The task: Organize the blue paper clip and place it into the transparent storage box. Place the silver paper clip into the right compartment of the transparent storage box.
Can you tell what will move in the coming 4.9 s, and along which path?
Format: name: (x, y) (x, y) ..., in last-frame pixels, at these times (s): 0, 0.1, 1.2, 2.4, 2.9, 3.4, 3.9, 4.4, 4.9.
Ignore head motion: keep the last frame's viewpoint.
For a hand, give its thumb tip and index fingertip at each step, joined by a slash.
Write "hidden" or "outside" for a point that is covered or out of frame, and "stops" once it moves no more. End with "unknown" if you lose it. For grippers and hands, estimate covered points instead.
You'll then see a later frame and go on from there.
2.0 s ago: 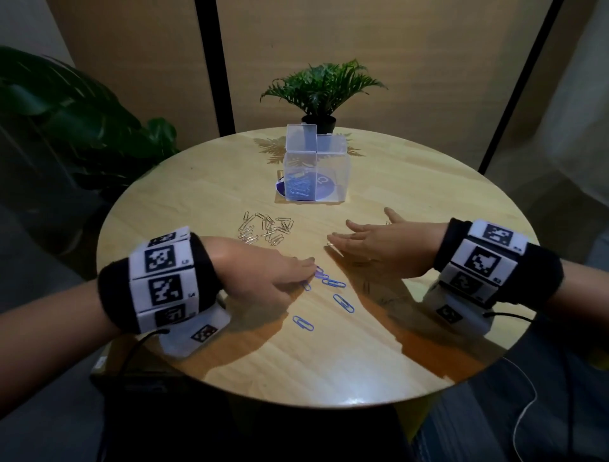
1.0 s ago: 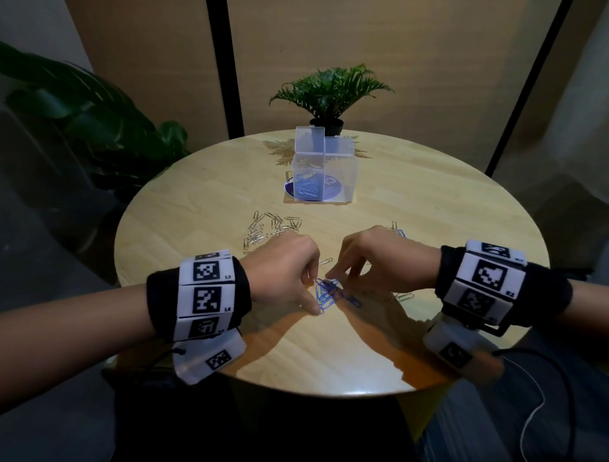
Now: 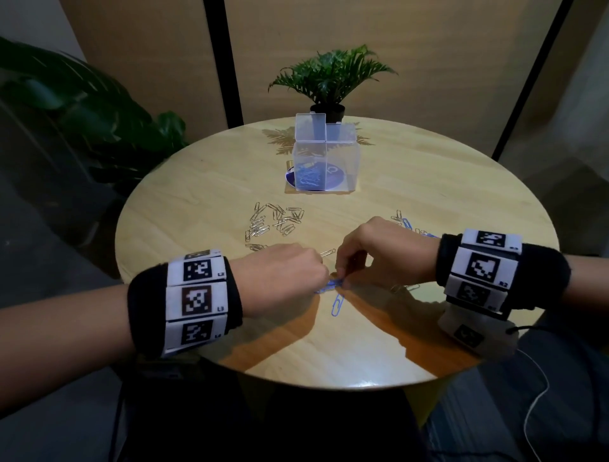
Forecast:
blue paper clip: (334, 284) (332, 282) (322, 287) (296, 225) hidden hidden hidden hidden hidden
blue paper clip: hidden hidden (304, 287) (312, 301) (307, 294) (305, 138) hidden hidden hidden
left hand: (307, 279)/(298, 280) (304, 274)/(294, 276) (306, 141)/(300, 142) (301, 294)/(299, 294) (288, 286)/(286, 289) (299, 146)/(299, 146) (309, 147)/(303, 149) (285, 141)/(283, 149) (393, 258)/(404, 234)
right hand: (340, 286)/(339, 281) (341, 284)/(343, 280) (333, 291)/(328, 284) (300, 190)/(294, 187) (306, 229)/(305, 227) (338, 286)/(322, 282) (350, 285)/(345, 286) (305, 138)/(310, 140) (423, 202)/(405, 213)

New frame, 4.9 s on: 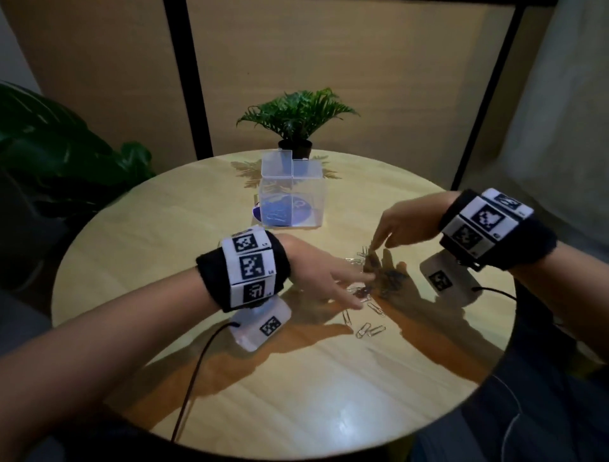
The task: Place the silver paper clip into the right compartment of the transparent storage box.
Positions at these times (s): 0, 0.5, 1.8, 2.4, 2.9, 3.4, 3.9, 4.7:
blue paper clip: hidden (361, 286) (361, 286) (361, 286) (367, 292) (322, 268) hidden hidden
blue paper clip: hidden (416, 330) (416, 330) (416, 330) (368, 268) (328, 217) (295, 174) hidden
pile of silver paper clips: (242, 261) (242, 261) (242, 261) (242, 261) (242, 261) (242, 261) (242, 261) (264, 268)
left hand: (358, 302)/(370, 274) (284, 306)/(311, 279) (337, 284)/(338, 281) (350, 258)/(346, 274) (358, 287)/(358, 283) (317, 256)/(313, 258) (268, 177)/(264, 163) (250, 309)/(263, 261)
right hand: (387, 241)/(370, 251) (379, 254)/(347, 242) (362, 266)/(371, 259) (407, 251)/(401, 268) (407, 336)/(403, 323) (405, 321)/(414, 322) (285, 172)/(297, 168) (309, 260)/(318, 253)

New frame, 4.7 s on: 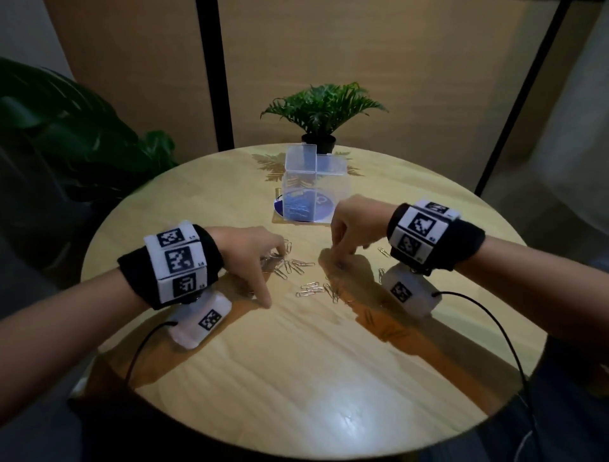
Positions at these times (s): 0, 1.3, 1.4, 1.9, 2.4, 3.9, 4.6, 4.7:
pile of silver paper clips: (288, 262) (314, 282) (322, 284) (328, 282) (318, 282) stops
bunch of silver paper clips: hidden hidden hidden hidden hidden (326, 276) (337, 185) (337, 168)
bunch of silver paper clips: hidden hidden hidden hidden hidden (314, 278) (311, 232) (311, 216)
left hand: (271, 303)/(284, 255) (306, 308)/(298, 254) (314, 319)/(315, 255) (306, 333)/(302, 270) (297, 329)/(293, 251) (314, 285)/(311, 274) (307, 240)/(304, 236) (310, 223)/(309, 219)
right hand: (332, 257)/(340, 251) (357, 251)/(384, 274) (350, 279)/(360, 290) (360, 305)/(376, 273) (349, 253)/(371, 242) (323, 284)/(325, 267) (336, 180)/(340, 181) (335, 172)/(341, 174)

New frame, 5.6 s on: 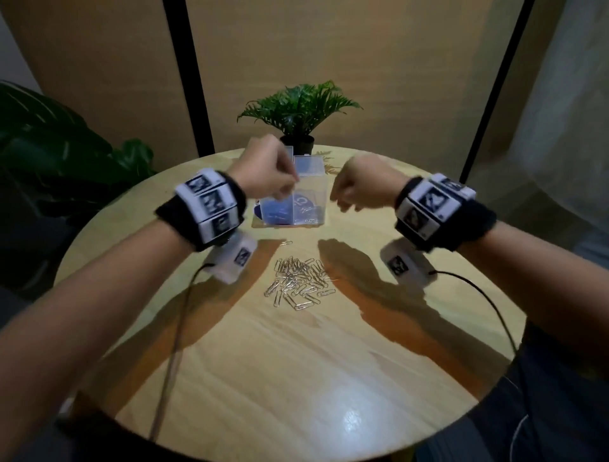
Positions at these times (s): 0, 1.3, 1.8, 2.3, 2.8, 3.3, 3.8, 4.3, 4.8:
pile of silver paper clips: (299, 282) (295, 285) (297, 293) (297, 293) (294, 299) (299, 290) (297, 290) (296, 297) (301, 297)
left hand: (293, 183)/(293, 185) (285, 279)/(286, 273) (291, 205)/(289, 203) (307, 185)/(296, 181) (290, 309)/(280, 284) (291, 313)/(287, 283) (288, 293)/(299, 269) (290, 304)/(291, 293) (291, 292)/(286, 291)
right hand: (341, 195)/(335, 202) (312, 268)/(311, 265) (307, 178)/(314, 175) (340, 167)/(335, 172) (298, 260)/(296, 260) (315, 302)/(313, 286) (319, 278)/(303, 275) (297, 305)/(297, 285) (305, 289)/(302, 282)

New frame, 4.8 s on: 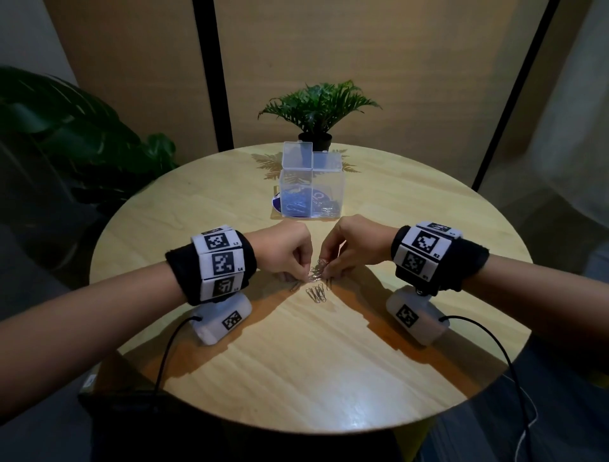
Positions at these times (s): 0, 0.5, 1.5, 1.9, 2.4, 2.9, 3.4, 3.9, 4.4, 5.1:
pile of silver paper clips: (317, 283) (315, 288) (315, 288) (310, 286) (314, 285) (317, 290) (318, 289) (315, 299) (316, 309) (312, 318)
left hand: (309, 277)/(304, 276) (323, 163)/(319, 167) (304, 280)/(310, 262) (308, 296)/(308, 275) (312, 285)/(308, 275) (321, 298)/(321, 285) (309, 288)/(319, 268) (315, 304)/(311, 298) (312, 327)/(307, 311) (299, 321)/(288, 327)
right hand: (322, 275)/(320, 268) (333, 173)/(339, 168) (327, 268)/(327, 260) (307, 302)/(324, 278) (335, 275)/(334, 270) (329, 173)/(336, 169) (333, 215)/(333, 209) (317, 299)/(318, 290) (320, 301)/(321, 295) (317, 311)/(323, 307)

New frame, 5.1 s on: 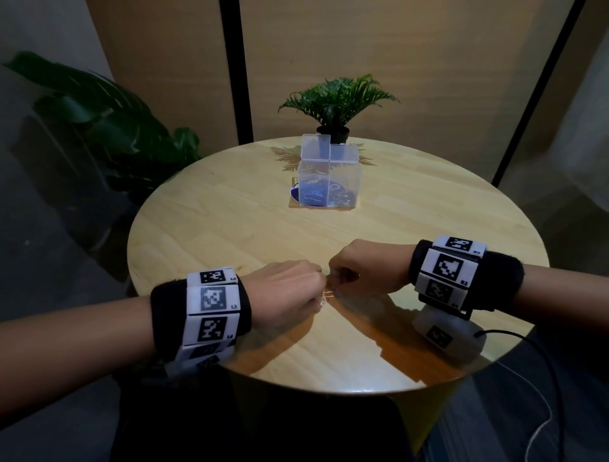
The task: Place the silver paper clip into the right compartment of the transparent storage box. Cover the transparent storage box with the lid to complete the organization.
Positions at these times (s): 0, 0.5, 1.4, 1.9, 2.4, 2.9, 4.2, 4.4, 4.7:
left hand: (314, 297)/(304, 303) (327, 309)/(323, 304) (334, 293)/(323, 298) (324, 298)/(322, 299) (339, 308)/(336, 303) unknown
right hand: (331, 290)/(337, 288) (352, 243)/(356, 241) (342, 173)/(347, 169) (341, 176)/(345, 174) (361, 157)/(369, 152) unknown

